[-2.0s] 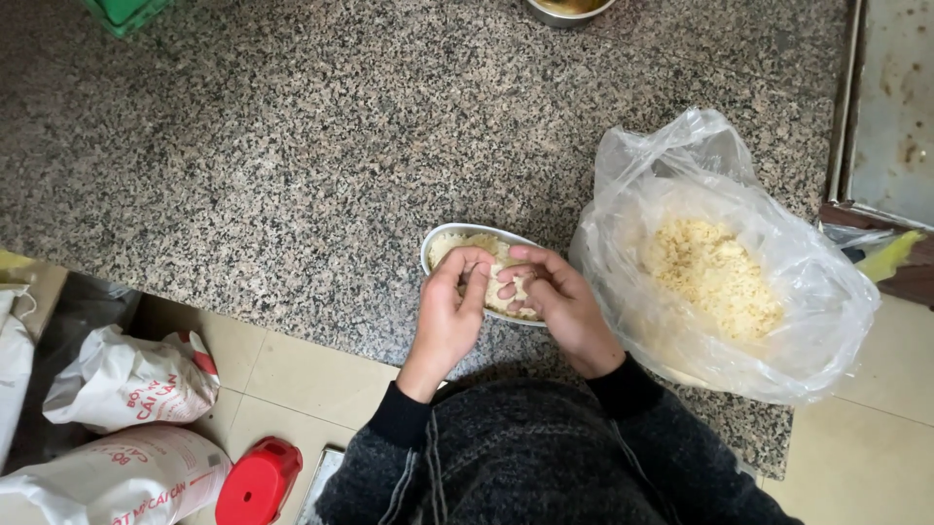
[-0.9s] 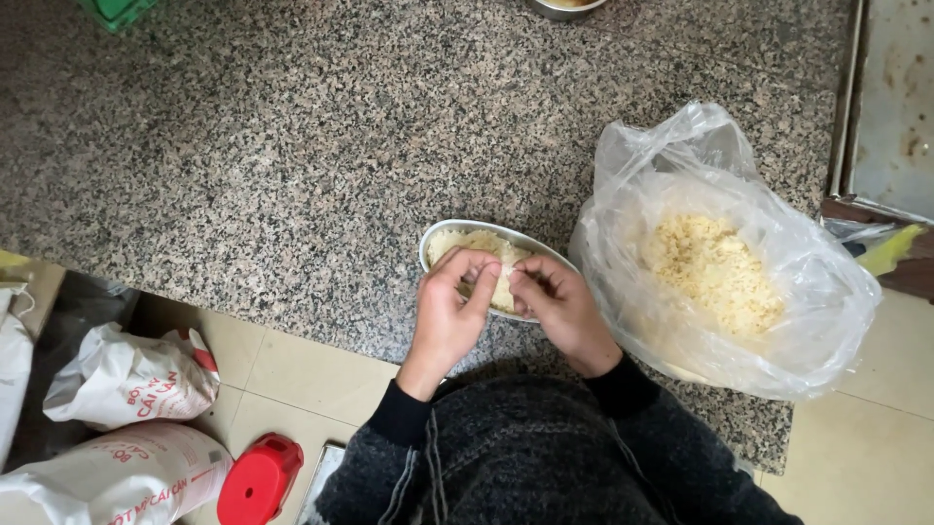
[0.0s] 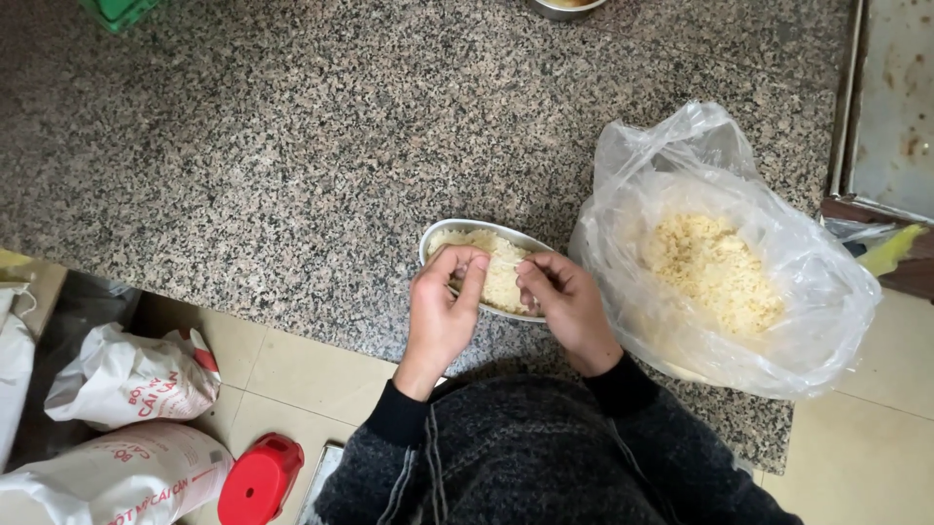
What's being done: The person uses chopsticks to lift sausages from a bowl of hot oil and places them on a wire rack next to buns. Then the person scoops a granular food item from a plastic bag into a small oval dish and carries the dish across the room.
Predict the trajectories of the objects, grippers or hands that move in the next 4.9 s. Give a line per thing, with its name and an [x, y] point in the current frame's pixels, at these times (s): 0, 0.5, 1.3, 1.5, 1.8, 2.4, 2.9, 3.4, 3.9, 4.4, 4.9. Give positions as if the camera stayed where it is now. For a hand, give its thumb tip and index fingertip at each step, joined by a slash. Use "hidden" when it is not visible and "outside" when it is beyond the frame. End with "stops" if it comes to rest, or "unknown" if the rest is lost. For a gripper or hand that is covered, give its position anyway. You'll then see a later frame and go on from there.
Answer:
clump of pale yellow shredded food: [517, 268] [510, 267] [505, 272] [506, 270] [507, 273] [507, 274] [523, 270] [518, 265] [528, 286] [518, 279] [513, 276]
left hand: [482, 260]/[487, 258] [490, 265]/[493, 263] [498, 277]/[499, 274] [501, 276]/[503, 276] [505, 281]/[505, 283] [502, 281]/[504, 284] [485, 268]/[490, 271] [484, 270]/[480, 274] [500, 275]/[505, 266] [515, 298]/[511, 277] [503, 280]/[505, 274]
right hand: [523, 269]/[517, 275] [526, 264]/[516, 278] [506, 269]/[501, 270] [512, 267]/[507, 271] [507, 271]/[503, 269] [510, 273]/[509, 274] [530, 269]/[521, 277] [523, 265]/[517, 267] [554, 243]/[518, 241] [531, 279]/[513, 242] [517, 270]/[509, 253]

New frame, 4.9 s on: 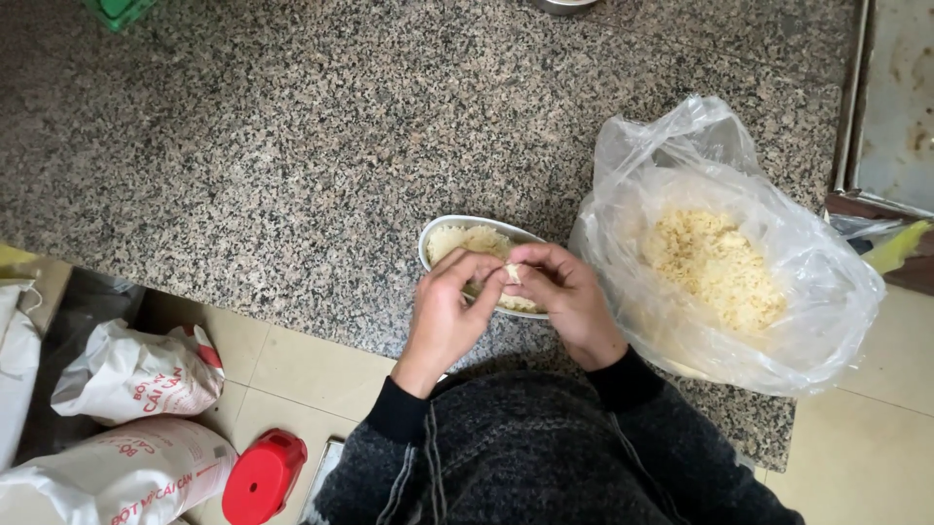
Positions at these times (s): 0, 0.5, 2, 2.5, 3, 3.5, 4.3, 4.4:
clump of pale yellow shredded food: [512, 273] [520, 269] [512, 271] [503, 271] [507, 266] [503, 264] [531, 251] [525, 257]
left hand: [503, 277]/[504, 270] [477, 260]/[481, 259] [502, 275]/[500, 272] [497, 266]/[496, 271] [484, 262]/[485, 259] [500, 268]/[502, 271] [469, 252]/[477, 256] [487, 269]/[480, 266]
right hand: [517, 266]/[509, 249] [528, 269]/[518, 250] [513, 275]/[511, 246] [511, 270]/[499, 267] [514, 271]/[506, 270] [501, 271]/[494, 272] [543, 258]/[531, 257] [533, 259]/[522, 263]

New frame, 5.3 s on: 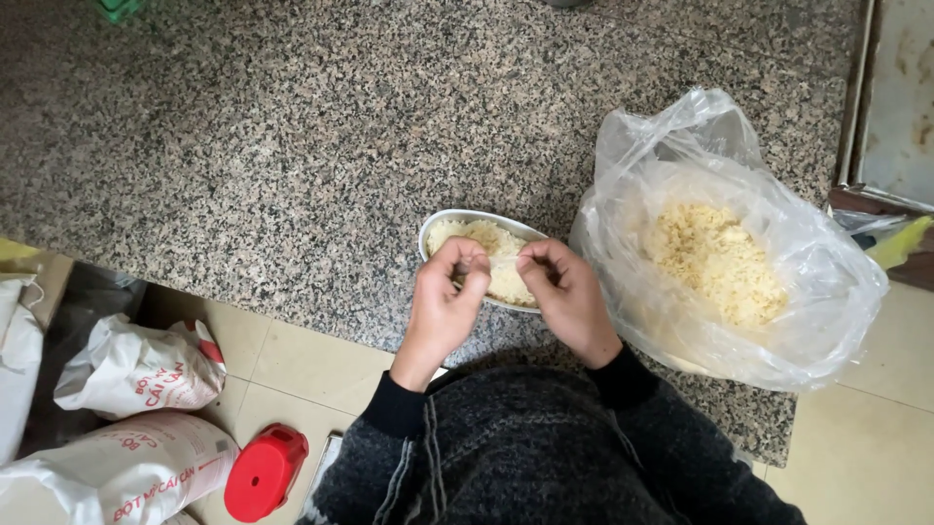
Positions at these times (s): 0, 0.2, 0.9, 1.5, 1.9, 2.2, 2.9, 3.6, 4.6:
clump of pale yellow shredded food: [511, 261] [528, 254] [523, 264] [510, 263] [513, 264] [513, 261] [516, 259] [521, 256] [504, 266]
left hand: [482, 264]/[489, 266] [456, 249]/[463, 253] [477, 260]/[473, 258] [498, 267]/[503, 264] [510, 272]/[512, 265] [485, 256]/[492, 257] [481, 254]/[483, 254] [480, 251]/[487, 256] [469, 246]/[475, 253]
right hand: [522, 259]/[516, 261] [534, 258]/[530, 259] [536, 266]/[519, 234] [517, 257]/[509, 244] [518, 259]/[512, 250] [523, 258]/[515, 250] [529, 251]/[517, 241] [535, 251]/[527, 243] [506, 265]/[500, 268]

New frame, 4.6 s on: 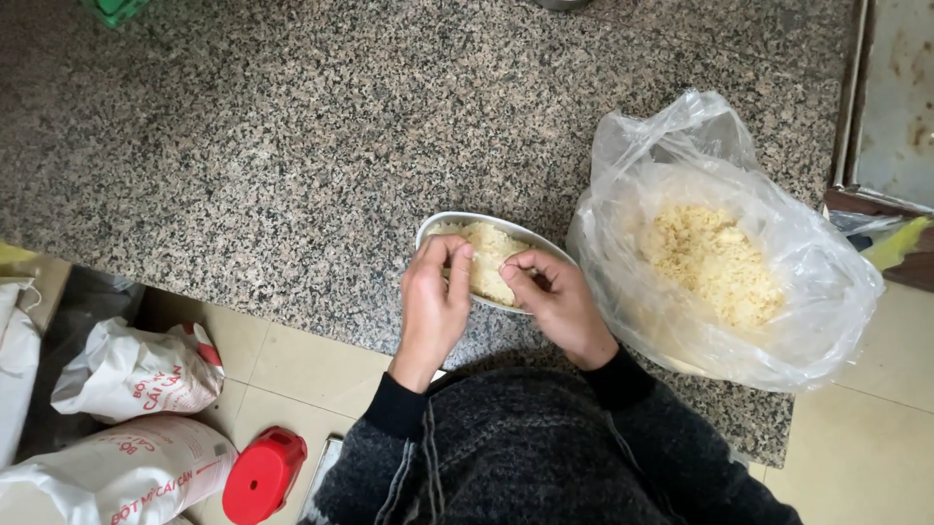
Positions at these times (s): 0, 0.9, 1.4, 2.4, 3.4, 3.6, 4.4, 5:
clump of pale yellow shredded food: [502, 268] [516, 257] [520, 273] [517, 268] [508, 267] [516, 263] [511, 260] [523, 262]
left hand: [467, 248]/[473, 256] [479, 260]/[483, 249] [506, 278]/[510, 256] [505, 277]/[508, 271] [493, 267]/[494, 272] [470, 250]/[477, 256] [504, 274]/[505, 262] [473, 251]/[483, 251]
right hand: [503, 268]/[498, 270] [511, 262]/[514, 253] [540, 244]/[508, 240] [513, 275]/[506, 241] [511, 269]/[502, 247] [520, 265]/[512, 244] [514, 261]/[509, 241] [529, 260]/[526, 254]

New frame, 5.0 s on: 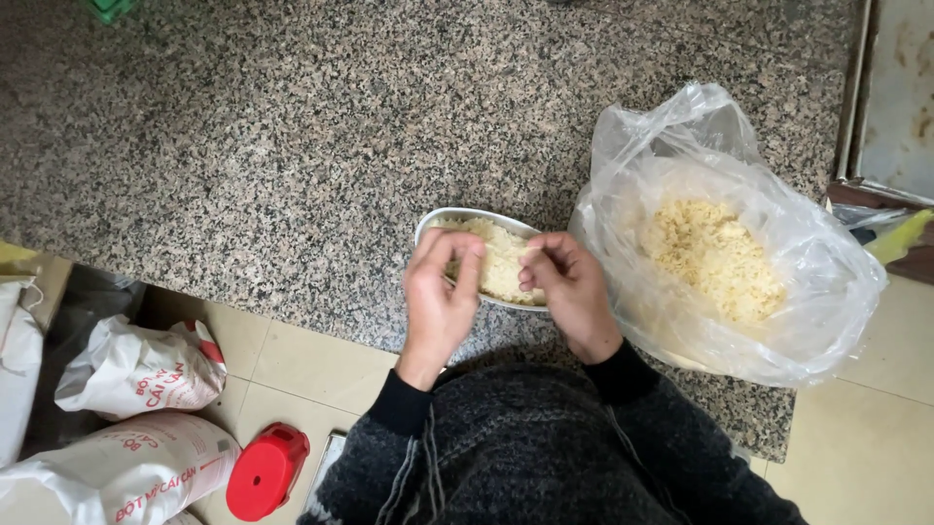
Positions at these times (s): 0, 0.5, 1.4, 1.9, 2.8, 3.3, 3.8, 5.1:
left hand: [475, 245]/[485, 245] [501, 263]/[501, 259] [495, 260]/[500, 261] [501, 258]/[503, 250] [479, 249]/[489, 253] [499, 263]/[500, 266] [488, 251]/[491, 260] [484, 250]/[490, 257]
right hand: [531, 254]/[528, 248] [513, 258]/[514, 248] [517, 256]/[515, 246] [516, 258]/[519, 245] [526, 256]/[522, 247] [519, 256]/[516, 243] [520, 255]/[519, 236] [510, 259]/[506, 259]

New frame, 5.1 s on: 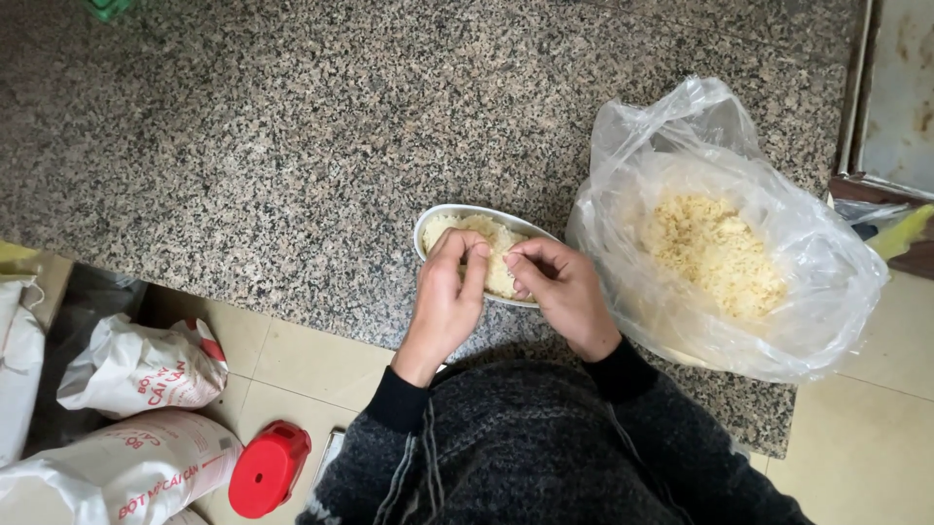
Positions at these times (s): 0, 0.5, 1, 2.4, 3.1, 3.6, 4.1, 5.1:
left hand: [482, 247]/[488, 254] [472, 244]/[482, 254] [504, 268]/[506, 268] [488, 256]/[488, 252] [491, 256]/[492, 259] [507, 268]/[507, 268] [496, 254]/[501, 257] [494, 259]/[497, 263]
right hand: [509, 256]/[504, 256] [513, 255]/[507, 250] [519, 251]/[513, 237] [525, 249]/[524, 238] [509, 255]/[508, 245] [515, 254]/[510, 256] [514, 251]/[505, 257] [520, 258]/[513, 261]

